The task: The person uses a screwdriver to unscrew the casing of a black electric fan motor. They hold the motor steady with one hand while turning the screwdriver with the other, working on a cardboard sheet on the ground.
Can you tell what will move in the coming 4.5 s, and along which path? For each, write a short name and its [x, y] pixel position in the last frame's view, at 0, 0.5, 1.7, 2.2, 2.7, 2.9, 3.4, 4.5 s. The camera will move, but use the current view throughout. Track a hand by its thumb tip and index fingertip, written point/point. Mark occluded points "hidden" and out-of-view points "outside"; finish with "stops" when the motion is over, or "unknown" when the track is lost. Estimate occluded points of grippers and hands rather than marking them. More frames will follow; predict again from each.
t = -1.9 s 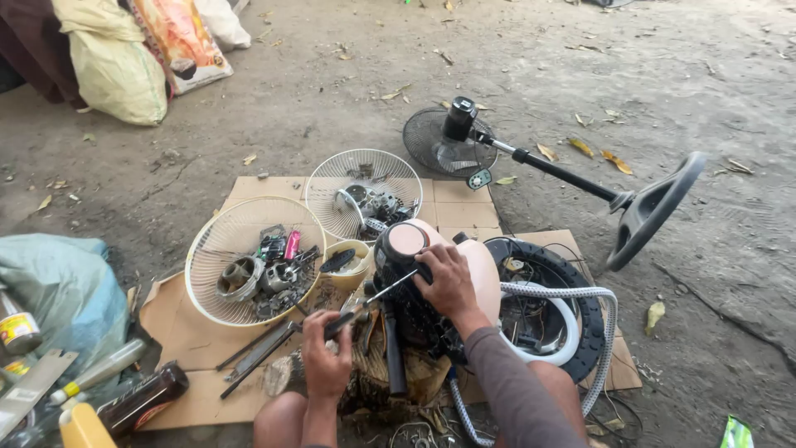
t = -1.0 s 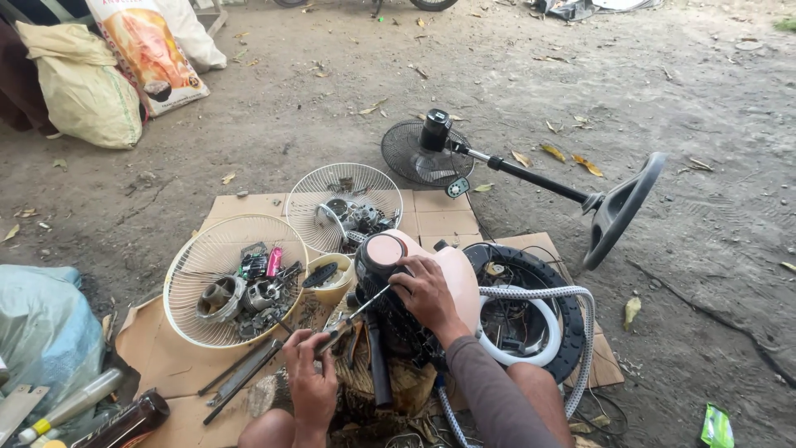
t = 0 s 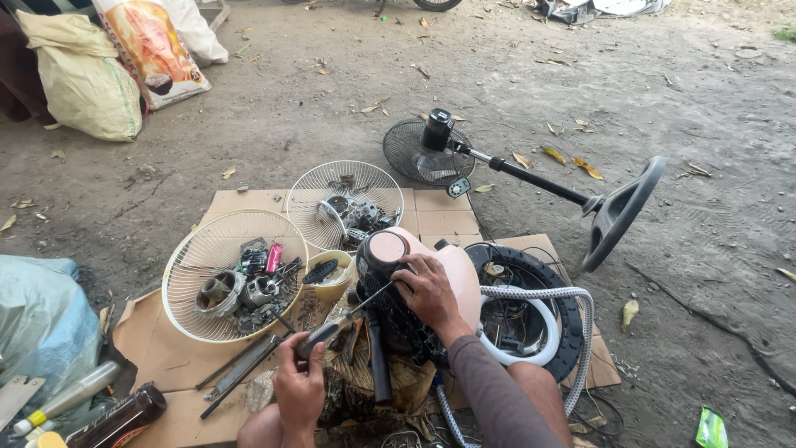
right hand: [397, 283]/[396, 280] [398, 284]/[396, 280] [397, 284]/[396, 281] [395, 284]/[394, 281] [393, 284]/[394, 282] [394, 284]/[392, 280] [394, 284]/[394, 281] [398, 280]/[395, 263]

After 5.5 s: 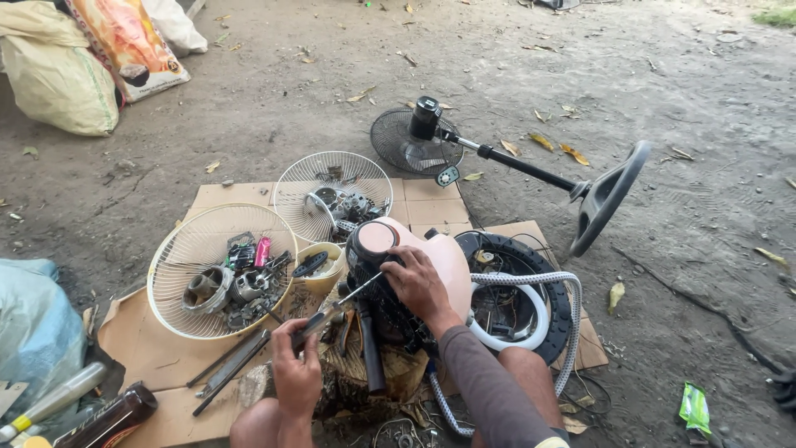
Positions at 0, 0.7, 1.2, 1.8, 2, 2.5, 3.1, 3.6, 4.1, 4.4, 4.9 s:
left hand: [316, 336]/[307, 324] [301, 330]/[301, 329] [293, 331]/[296, 331] [292, 331]/[293, 329] [300, 333]/[296, 327] [317, 330]/[315, 325] [311, 335]/[300, 319] [319, 335]/[302, 321] [314, 311]/[309, 322] [335, 322]/[323, 310] [343, 328]/[333, 314]
right hand: [386, 273]/[385, 268] [389, 273]/[386, 259] [390, 273]/[387, 260] [390, 273]/[387, 260] [391, 273]/[387, 261] [391, 274]/[397, 243] [391, 276]/[397, 244] [389, 276]/[396, 244] [387, 271]/[384, 266] stops

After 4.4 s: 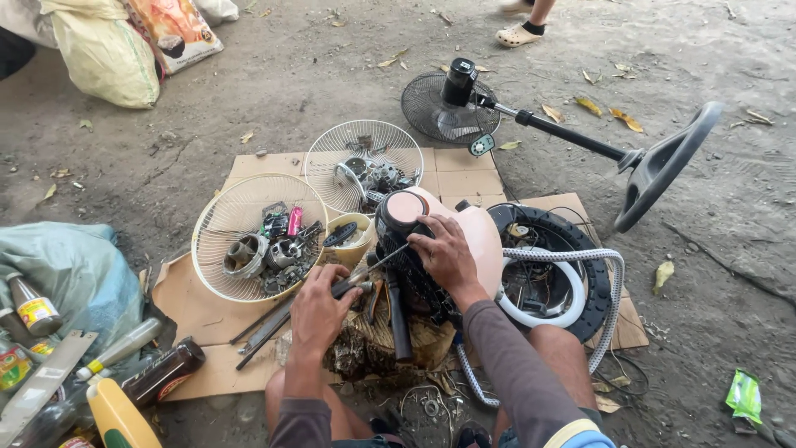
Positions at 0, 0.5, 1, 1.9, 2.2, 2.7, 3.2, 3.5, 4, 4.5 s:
left hand: [358, 290]/[346, 279] [367, 297]/[356, 283] [359, 304]/[349, 287] [360, 294]/[342, 283] [346, 282]/[337, 280] [340, 278]/[335, 277] [323, 280]/[326, 285] [319, 281]/[324, 285] stops
right hand: [410, 243]/[409, 238] [410, 244]/[407, 237] [412, 244]/[410, 239] [415, 247]/[413, 221] stops

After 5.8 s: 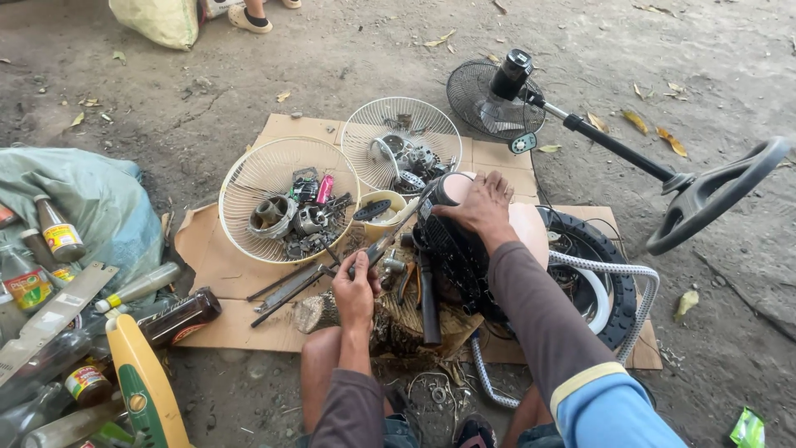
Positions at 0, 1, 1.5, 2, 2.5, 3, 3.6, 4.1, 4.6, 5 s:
long screwdriver with dark handle: [387, 238] [375, 235] [389, 218] [458, 248] [437, 264] [457, 264] [495, 284] [502, 278] [493, 296] [498, 293]
pink and black motor casing: [478, 245] [492, 230] [494, 223] [506, 234] stops
left hand: [362, 256]/[370, 254] [365, 251]/[367, 240] [406, 261]/[398, 244] [460, 284]/[448, 262] [440, 280]/[431, 249] [448, 292]/[448, 269] [477, 315]/[483, 275] [486, 314]/[489, 272] [480, 336]/[479, 290] [485, 331]/[483, 286]
right hand: [432, 211]/[480, 175] [495, 193]/[525, 152] [509, 233]/[564, 203] [522, 254]/[574, 216] [521, 255]/[571, 216] [521, 254]/[573, 215] [521, 255]/[573, 217] [520, 258]/[567, 222] stops

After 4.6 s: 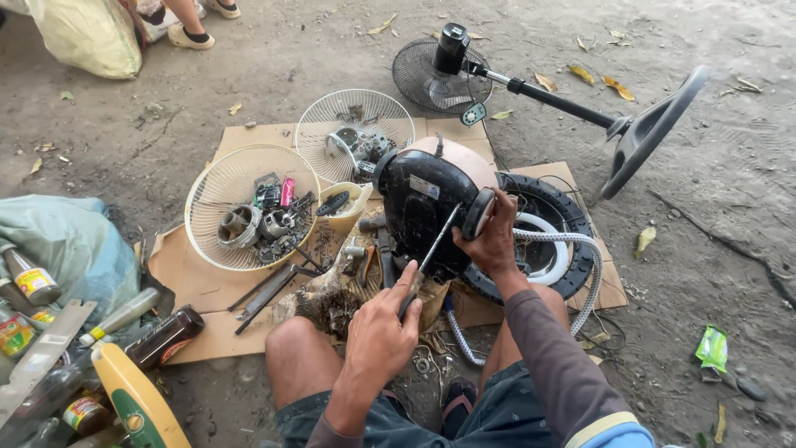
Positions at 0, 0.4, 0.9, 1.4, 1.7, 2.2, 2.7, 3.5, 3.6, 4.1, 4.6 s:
long screwdriver with dark handle: [424, 265] [427, 262] [427, 255] [424, 256] [420, 249] [425, 257] [418, 249] stops
left hand: [416, 305]/[411, 262] [418, 299]/[414, 257] [416, 292]/[418, 254] [416, 296]/[417, 255] [409, 285]/[410, 257] [413, 293]/[419, 266] [409, 285]/[401, 255] [405, 276]/[392, 257] [406, 280]/[400, 257] [404, 280]/[393, 250] [399, 284]/[395, 261]
right hand: [459, 228]/[493, 187] [457, 227]/[491, 187] [447, 238]/[488, 186] [443, 158]/[463, 154] [449, 161]/[469, 168] [450, 173]/[478, 175] [444, 153]/[472, 168] [441, 156]/[468, 166] [441, 156]/[469, 167] [439, 154]/[469, 164] [437, 157]/[470, 170]

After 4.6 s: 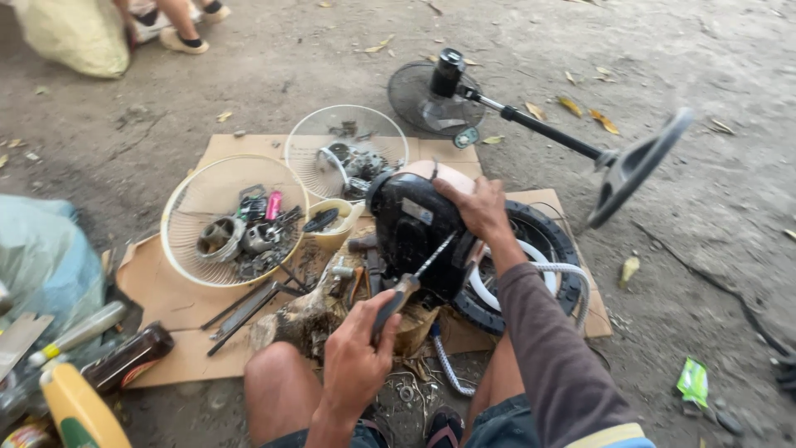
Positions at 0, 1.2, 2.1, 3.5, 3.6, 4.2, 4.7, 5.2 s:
left hand: [397, 317]/[393, 292] [388, 320]/[396, 295] [393, 321]/[398, 293] [380, 315]/[372, 301] [385, 320]/[380, 296] [387, 324]/[371, 298] [385, 327]/[378, 309] [387, 324]/[379, 299]

